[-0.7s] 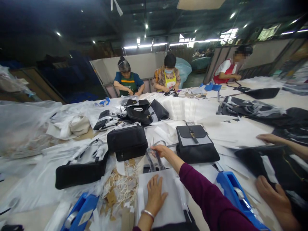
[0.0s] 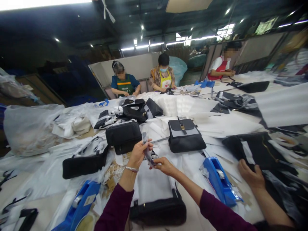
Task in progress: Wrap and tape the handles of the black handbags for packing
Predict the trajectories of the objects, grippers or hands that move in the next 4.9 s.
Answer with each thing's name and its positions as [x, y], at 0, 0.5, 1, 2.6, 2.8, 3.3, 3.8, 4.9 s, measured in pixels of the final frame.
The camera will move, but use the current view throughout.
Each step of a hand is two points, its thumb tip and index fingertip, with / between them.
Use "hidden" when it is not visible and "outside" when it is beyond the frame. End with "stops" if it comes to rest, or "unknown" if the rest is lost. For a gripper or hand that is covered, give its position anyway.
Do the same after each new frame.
plastic-sleeved handbag strap: [149, 152] [153, 144] [158, 141] [166, 163] [162, 161] [160, 156] [150, 158] [159, 151]
left hand: [150, 143]/[151, 141] [158, 147]/[159, 144] [157, 154]/[160, 151] [158, 156]/[164, 160] [164, 165]/[166, 164] [167, 167]/[166, 162] [154, 160]/[153, 159] [158, 154]/[158, 154]
right hand: [153, 167]/[149, 165] [149, 137]/[146, 134] [160, 127]/[158, 119] [158, 151]/[154, 143] [154, 147]/[152, 140] [155, 142]/[159, 128] unknown

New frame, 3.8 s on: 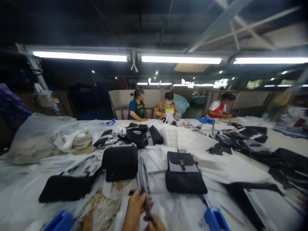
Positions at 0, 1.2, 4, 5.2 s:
plastic-sleeved handbag strap: [144, 188] [151, 183] [153, 186] [150, 201]
left hand: [148, 192]/[147, 192] [153, 186]/[153, 186] [155, 195]/[157, 192] [151, 204]/[154, 203]

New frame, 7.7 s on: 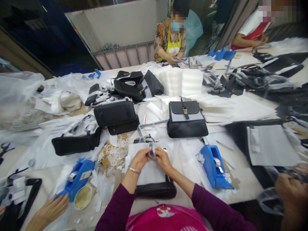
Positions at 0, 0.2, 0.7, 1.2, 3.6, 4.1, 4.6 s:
brown cardboard strip: hidden hidden hidden hidden hidden [98, 175] [152, 151]
left hand: [153, 148]/[151, 152] [155, 150]/[153, 151] [157, 156]/[154, 155] unknown
right hand: [156, 157]/[154, 159] [166, 155]/[163, 149] [164, 170]/[163, 164] [162, 174]/[161, 172] [113, 202]/[115, 203] [102, 187]/[101, 188] [149, 150]/[152, 147]

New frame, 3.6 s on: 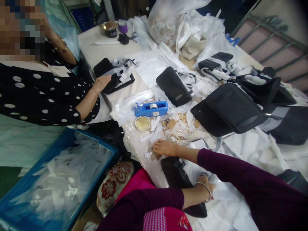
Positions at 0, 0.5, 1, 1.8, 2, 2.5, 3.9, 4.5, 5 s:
plastic-sleeved handbag strap: hidden hidden [218, 172] [229, 174] [228, 173] [224, 171] [225, 171] [220, 167] [221, 167]
brown cardboard strip: hidden [171, 127] [239, 183] [219, 191] [216, 189] [212, 188] [210, 186] hidden hidden
right hand: [157, 152]/[156, 152] [165, 137]/[165, 136] [243, 181]/[239, 178] [219, 192]/[223, 194] [216, 190]/[222, 193] [212, 185]/[214, 188] [213, 182]/[211, 185] [211, 182]/[211, 184] [209, 184]/[209, 185]

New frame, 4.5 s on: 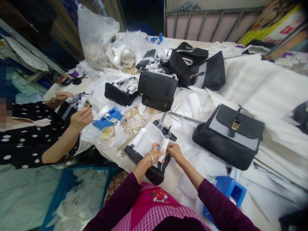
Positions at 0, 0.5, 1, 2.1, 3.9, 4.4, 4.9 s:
left hand: [166, 152]/[159, 145] [166, 150]/[159, 145] [166, 150]/[160, 147] [162, 145]/[164, 150] unknown
right hand: [168, 150]/[167, 151] [168, 152]/[169, 153] [167, 151]/[166, 150] [167, 148]/[166, 151] [161, 148]/[161, 151] [165, 150]/[158, 151] [169, 147]/[161, 145]

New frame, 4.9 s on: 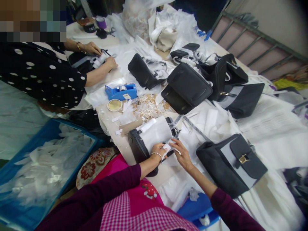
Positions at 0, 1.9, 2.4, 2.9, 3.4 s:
left hand: [167, 148]/[168, 148] [168, 150]/[165, 145] [168, 149]/[163, 141] [168, 149]/[167, 147] [167, 149]/[168, 146]
right hand: [176, 150]/[170, 144] [184, 196]/[181, 198] [167, 147]/[168, 148] [170, 152]/[171, 149] [169, 150]/[174, 145]

